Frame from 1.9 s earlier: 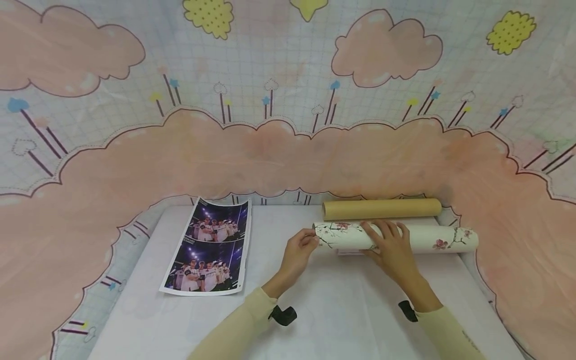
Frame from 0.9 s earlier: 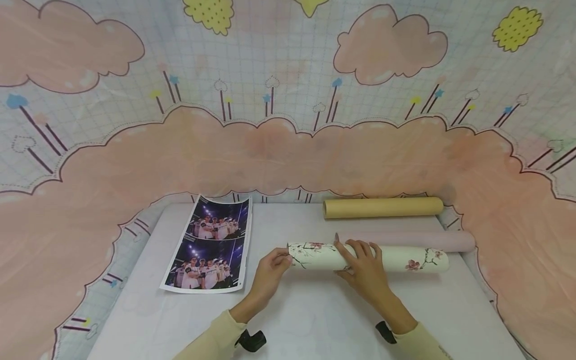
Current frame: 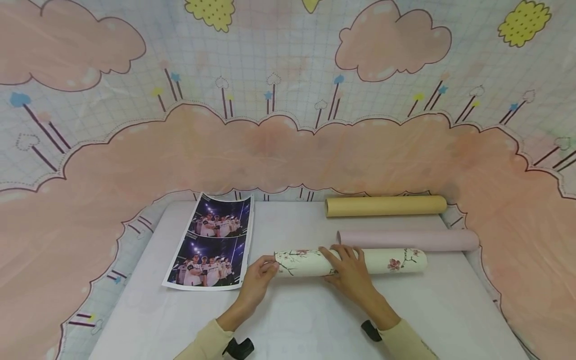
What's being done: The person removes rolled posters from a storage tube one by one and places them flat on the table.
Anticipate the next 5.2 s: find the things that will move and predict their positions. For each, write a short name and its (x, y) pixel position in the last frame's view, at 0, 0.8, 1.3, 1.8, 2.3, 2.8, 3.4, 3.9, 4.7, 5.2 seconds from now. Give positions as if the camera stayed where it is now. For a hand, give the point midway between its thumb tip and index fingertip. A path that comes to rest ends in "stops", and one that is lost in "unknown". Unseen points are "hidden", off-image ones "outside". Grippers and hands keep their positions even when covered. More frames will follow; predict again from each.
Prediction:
white floral poster tube: (350, 262) (351, 263) (350, 264) (351, 264) (351, 264) (352, 264) (360, 262) (367, 262) (377, 259) (385, 258)
left hand: (273, 261) (272, 262) (271, 264) (267, 264) (264, 263) (256, 261) (245, 258) (237, 256) (219, 255) (210, 254)

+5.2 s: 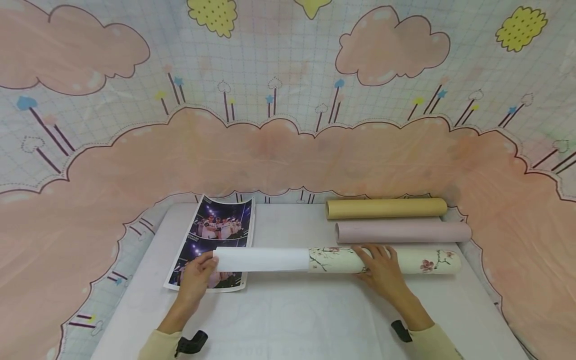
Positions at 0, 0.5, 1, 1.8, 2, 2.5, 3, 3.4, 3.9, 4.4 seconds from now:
white floral poster tube: (385, 260) (391, 260) (401, 261) (411, 256) (411, 253) (410, 248) (407, 242) stops
trophy celebration photo poster: (263, 259) (259, 257) (245, 252) (239, 242) (241, 242) (247, 243) (265, 242) (284, 243) stops
left hand: (212, 255) (197, 254) (178, 257) (171, 251) (173, 250) (179, 250) (196, 243) (214, 239) (233, 234) (239, 233)
right hand: (347, 261) (353, 260) (363, 258) (374, 256) (375, 254) (377, 250) (373, 235) (360, 232) (321, 248) (313, 252)

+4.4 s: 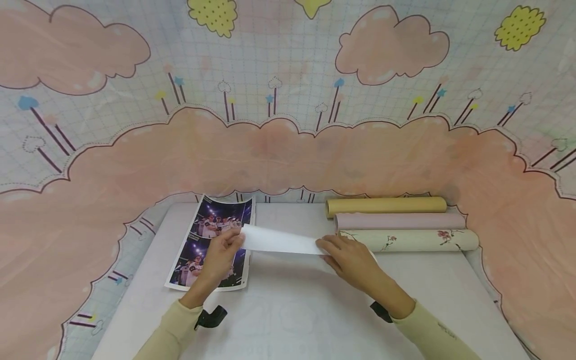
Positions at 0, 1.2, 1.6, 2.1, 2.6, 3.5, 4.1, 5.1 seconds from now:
trophy celebration photo poster: (287, 241) (305, 242) (296, 241) (296, 245) (298, 250) (300, 255) (299, 256) (289, 239)
left hand: (240, 233) (250, 236) (265, 245) (252, 246) (255, 249) (254, 248) (253, 246) (249, 234)
right hand: (313, 251) (331, 235) (323, 236) (326, 238) (324, 246) (325, 249) (326, 246) (318, 232)

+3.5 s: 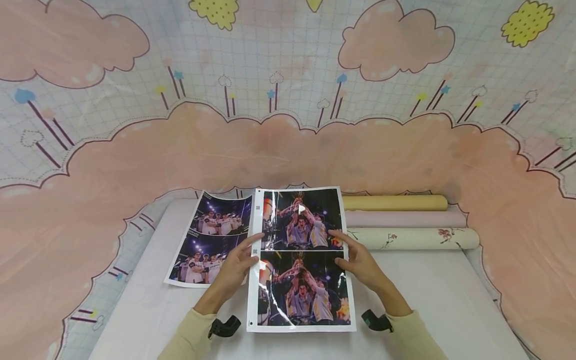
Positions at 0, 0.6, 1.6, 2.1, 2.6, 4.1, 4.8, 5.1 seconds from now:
trophy celebration photo poster: (301, 253) (299, 253) (289, 237) stops
left hand: (254, 245) (253, 243) (249, 231) (253, 229) (253, 228) (254, 232) (280, 210) (289, 200)
right hand: (325, 246) (326, 243) (319, 230) (314, 228) (309, 230) (326, 238) (348, 221) (357, 211)

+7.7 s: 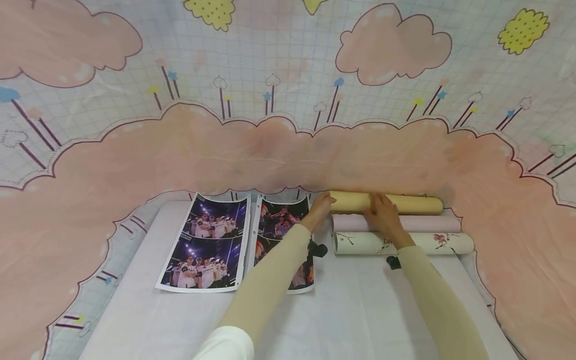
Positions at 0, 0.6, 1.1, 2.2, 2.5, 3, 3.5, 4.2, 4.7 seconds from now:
yellow poster tube: (384, 204) (392, 201) (391, 201) (391, 197) (391, 210) (382, 233) (365, 254) (348, 265) (345, 268)
left hand: (327, 195) (338, 188) (335, 189) (319, 193) (313, 206) (298, 225) (279, 246) (266, 255) (264, 256)
right hand: (362, 201) (370, 199) (369, 200) (363, 198) (360, 209) (347, 232) (330, 255) (315, 266) (311, 264)

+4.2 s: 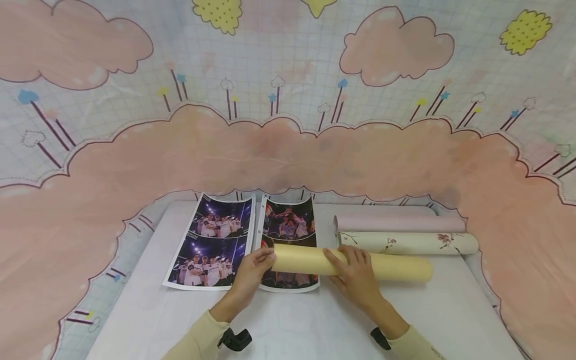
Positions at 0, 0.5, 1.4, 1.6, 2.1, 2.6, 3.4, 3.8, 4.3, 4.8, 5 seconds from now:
yellow poster tube: (353, 263) (349, 265) (351, 264) (351, 264) (351, 265) (351, 264) (357, 266) (360, 264) (363, 264) (369, 263) (372, 263)
left hand: (271, 253) (270, 254) (273, 254) (273, 255) (272, 256) (274, 253) (261, 256) (254, 252) (246, 250) (242, 251) (240, 250)

